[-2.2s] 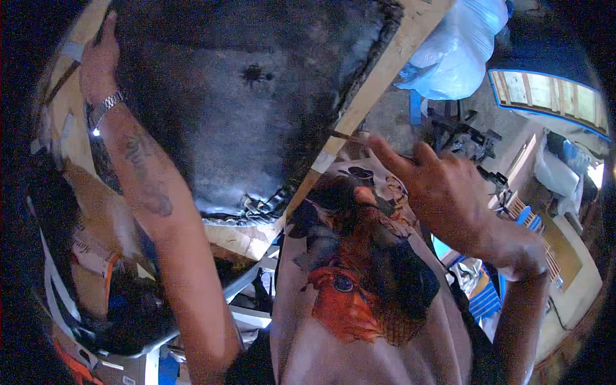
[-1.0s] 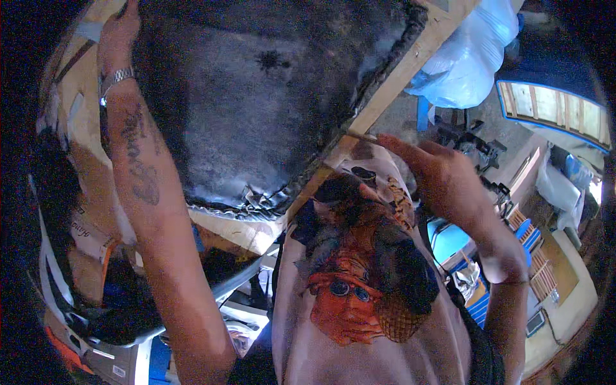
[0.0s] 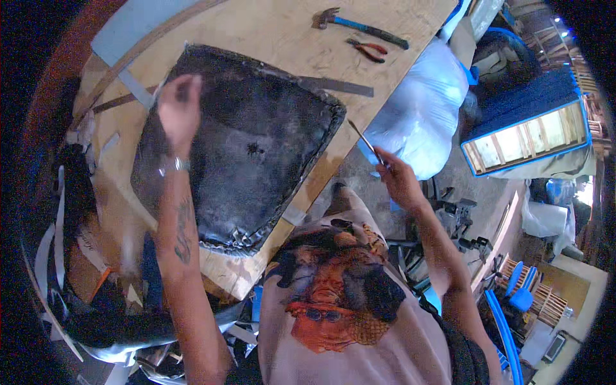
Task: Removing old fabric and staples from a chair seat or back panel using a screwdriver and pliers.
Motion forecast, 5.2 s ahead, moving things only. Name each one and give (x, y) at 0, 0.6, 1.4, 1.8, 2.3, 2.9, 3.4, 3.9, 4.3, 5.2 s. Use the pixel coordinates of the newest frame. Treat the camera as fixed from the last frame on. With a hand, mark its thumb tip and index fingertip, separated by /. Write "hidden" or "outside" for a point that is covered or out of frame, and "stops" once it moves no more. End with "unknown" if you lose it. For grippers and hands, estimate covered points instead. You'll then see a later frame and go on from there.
black upholstered chair seat panel: (241, 144) (219, 148) (215, 154) (219, 154) (234, 172) (249, 162) (251, 170) (258, 180) stops
screwdriver with black and yellow handle: (372, 148) (313, 61) (322, 60) stops
red-handled pliers: (368, 49) (368, 49) (378, 49) (387, 69) (388, 94) (372, 126) (369, 143) (374, 161) (386, 162) (387, 153)
left hand: (198, 80)/(188, 80) (312, 163)/(302, 157) (322, 99)/(302, 109) (334, 165)/(316, 174) (297, 275)/(282, 279) (212, 155)/(188, 153) (212, 166)/(195, 161) (215, 166)/(200, 159) (212, 164)/(196, 155) (211, 161)/(193, 154)
right hand: (378, 165)/(374, 148) (328, 68)/(318, 52) (371, 40)/(367, 47) (384, 74)/(376, 80) (386, 99)/(382, 108) (365, 112)/(371, 129) (364, 152)/(375, 158) (374, 174)/(370, 170) (387, 163)/(389, 176) (391, 154)/(391, 171)

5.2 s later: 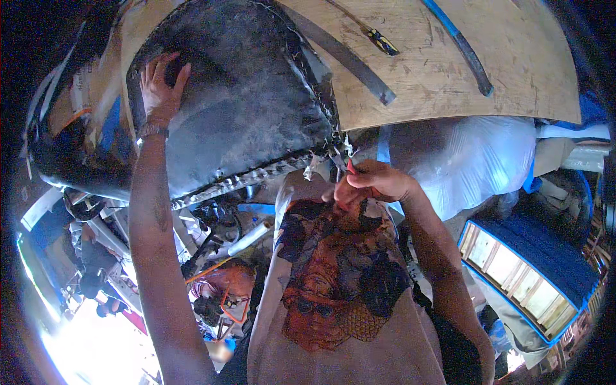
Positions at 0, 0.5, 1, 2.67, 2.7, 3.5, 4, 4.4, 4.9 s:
red-handled pliers: (344, 175) (340, 169) (341, 175) (341, 162) (342, 162) (349, 169) (333, 181) (333, 174) (355, 182)
right hand: (347, 180)/(339, 193) (331, 171)/(337, 170) (345, 187)/(338, 194) (345, 161)/(341, 184) (338, 166)/(338, 183) (350, 164)/(337, 182) (338, 173)/(335, 201) (328, 174)/(334, 194) (344, 189)/(348, 189)

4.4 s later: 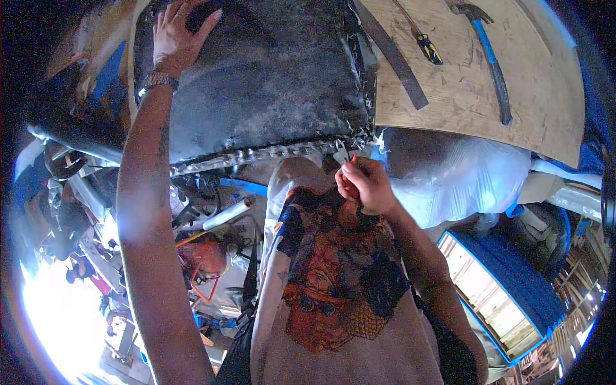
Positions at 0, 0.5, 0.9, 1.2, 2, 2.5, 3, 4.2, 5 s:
red-handled pliers: (347, 166) (361, 177) (336, 177) (335, 167) (328, 177) (326, 167) (331, 186) (316, 160) (304, 176)
left hand: (223, 9)/(206, 0) (221, 10)/outside (218, 10)/(202, 1) (219, 10)/outside (220, 10)/outside (218, 12)/(201, 1) (218, 10)/(201, 1) (224, 11)/outside (231, 5)/outside
right hand: (342, 165)/(344, 187) (349, 182)/(352, 183) (346, 167)/(332, 192) (326, 165)/(329, 175) (334, 176)/(323, 195) (315, 170)/(321, 183) (327, 190)/(333, 190) (308, 157)/(314, 161) (314, 175)/(294, 178)

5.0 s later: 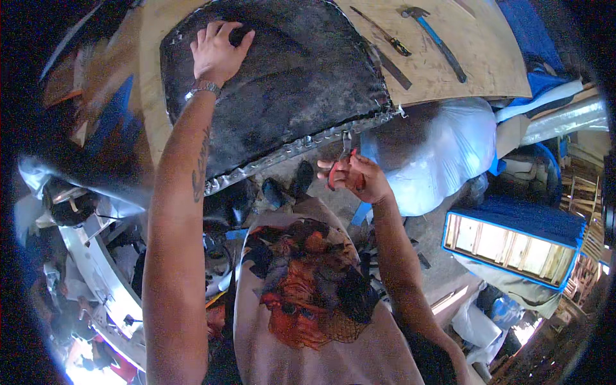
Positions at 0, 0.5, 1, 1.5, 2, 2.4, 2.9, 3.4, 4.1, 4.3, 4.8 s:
black upholstered chair seat panel: (274, 82) (268, 85) (262, 90) (260, 89) (258, 88) (259, 87) (263, 87) (259, 84) (262, 84) (264, 86) (267, 85)
red-handled pliers: (346, 161) (346, 165) (338, 157) (336, 166) (327, 158) (329, 174) (327, 169) (319, 158) (320, 175) (317, 164) (321, 165)
right hand: (354, 156)/(336, 167) (355, 150)/(348, 171) (331, 158)/(336, 153) (341, 158)/(334, 178) (320, 159)/(327, 161) (334, 175)/(328, 193) (326, 160)/(324, 183) (310, 160)/(318, 155) (327, 163)/(318, 188) (323, 154)/(321, 178) (327, 156)/(324, 187)

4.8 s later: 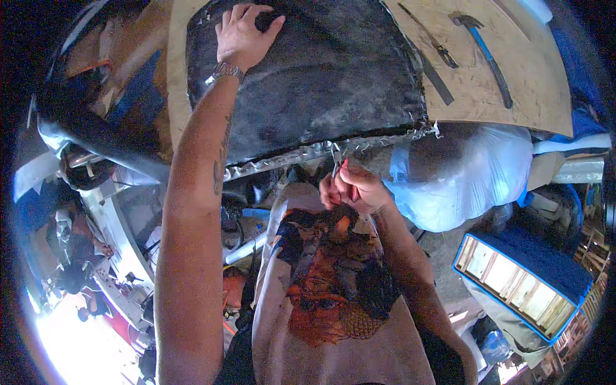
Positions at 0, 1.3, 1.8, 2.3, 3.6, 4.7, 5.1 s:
red-handled pliers: (341, 171) (337, 182) (333, 169) (321, 192) (320, 199) (315, 180) (318, 179)
left hand: (283, 19)/(266, 9) (135, 31)/(158, 11) unknown
right hand: (348, 164)/(340, 195) (343, 173)/(334, 197) (323, 169)/(331, 172) (335, 184)/(321, 199) (317, 193)/(316, 194) (310, 183)/(311, 184) (315, 176)/(313, 199)

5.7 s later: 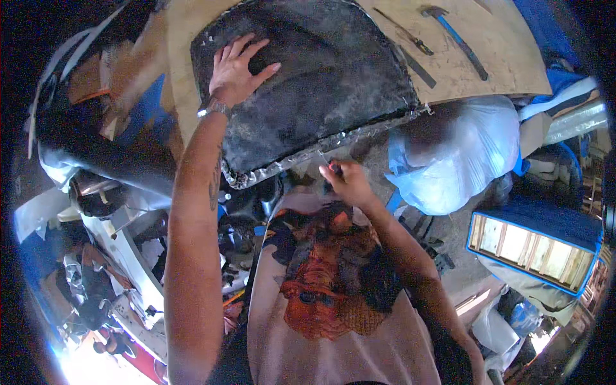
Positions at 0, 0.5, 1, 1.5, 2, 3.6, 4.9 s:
red-handled pliers: (331, 167) (333, 173) (330, 170) (353, 165) (327, 176) (327, 174) (293, 186)
right hand: (321, 173)/(330, 174) (334, 163)/(328, 189) (320, 168)/(329, 190) (344, 170)/(345, 165) (331, 178)/(324, 189) (322, 179)/(328, 172) (292, 190)/(289, 209)

